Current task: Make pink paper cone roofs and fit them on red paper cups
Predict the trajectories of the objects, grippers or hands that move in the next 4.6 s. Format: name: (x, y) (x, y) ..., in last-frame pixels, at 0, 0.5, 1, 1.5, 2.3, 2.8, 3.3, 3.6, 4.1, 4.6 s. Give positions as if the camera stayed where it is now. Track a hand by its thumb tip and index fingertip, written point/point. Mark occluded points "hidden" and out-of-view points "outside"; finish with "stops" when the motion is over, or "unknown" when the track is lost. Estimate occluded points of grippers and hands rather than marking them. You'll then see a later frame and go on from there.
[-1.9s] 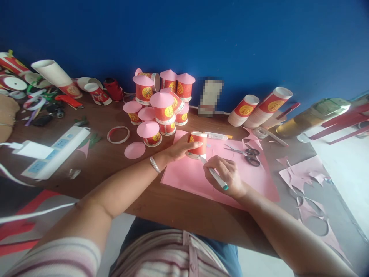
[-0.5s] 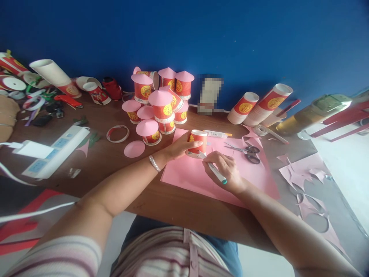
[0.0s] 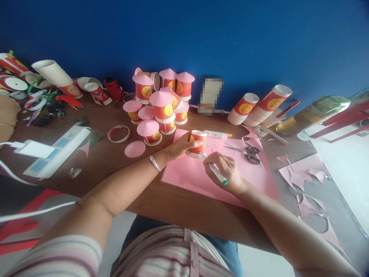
white marker with green end: (216, 171) (216, 170) (216, 170) (215, 171) (214, 176) (214, 175) (214, 174) (213, 177) stops
right hand: (208, 162)/(206, 165) (210, 161)/(207, 165) (209, 162)/(208, 166) (209, 162)/(207, 167) (208, 166)/(206, 171) (207, 165)/(206, 170) (209, 165)/(209, 170) (207, 168)/(206, 173) stops

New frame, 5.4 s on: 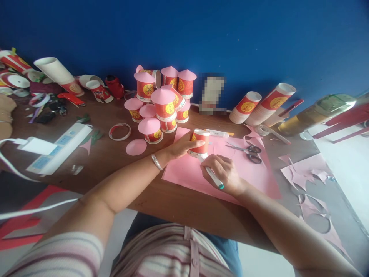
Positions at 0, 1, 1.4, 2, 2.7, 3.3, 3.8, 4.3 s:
white marker with green end: (212, 175) (215, 177) (215, 174) (217, 160) (217, 168) stops
left hand: (207, 143)/(208, 141) (205, 140)/(206, 139) (205, 138)/(206, 137) (201, 136)/(205, 135) (203, 137)/(205, 139) stops
right hand: (205, 163)/(204, 170) (206, 166)/(204, 169) (207, 164)/(204, 165) (210, 159)/(207, 156) (210, 162)/(208, 164) (208, 162)/(206, 163) (208, 163)/(206, 166) (209, 163)/(206, 166)

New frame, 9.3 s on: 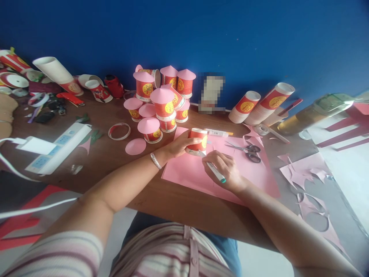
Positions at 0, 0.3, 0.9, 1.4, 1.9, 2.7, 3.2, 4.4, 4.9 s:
white marker with green end: (214, 169) (215, 167) (215, 168) (216, 166) (216, 166) (215, 173) (210, 178) (212, 175) (213, 176)
right hand: (206, 161)/(204, 164) (208, 160)/(204, 161) (209, 160)/(205, 162) (211, 158)/(207, 161) (211, 159)/(208, 163) (207, 164)/(206, 168) (203, 170)/(201, 173) (205, 165)/(203, 168) (206, 166)/(203, 169)

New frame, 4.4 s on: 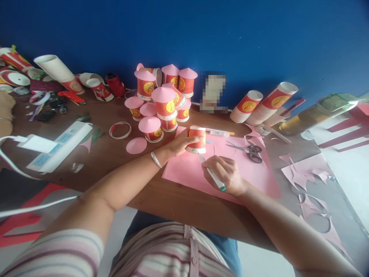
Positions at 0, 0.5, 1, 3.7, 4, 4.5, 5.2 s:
red paper cup: (197, 139) (197, 139) (196, 139) hidden (195, 134) (197, 143) (199, 146)
white marker with green end: (213, 175) (214, 175) (217, 175) (215, 161) (218, 150) (218, 147) (220, 145)
left hand: (205, 137)/(201, 139) (204, 135)/(203, 137) (201, 129)/(204, 131) unknown
right hand: (206, 165)/(204, 168) (206, 166)/(204, 168) (209, 165)/(205, 165) (207, 163)/(201, 155) (210, 153)/(207, 144) (211, 150)/(208, 139) (215, 146)/(211, 137)

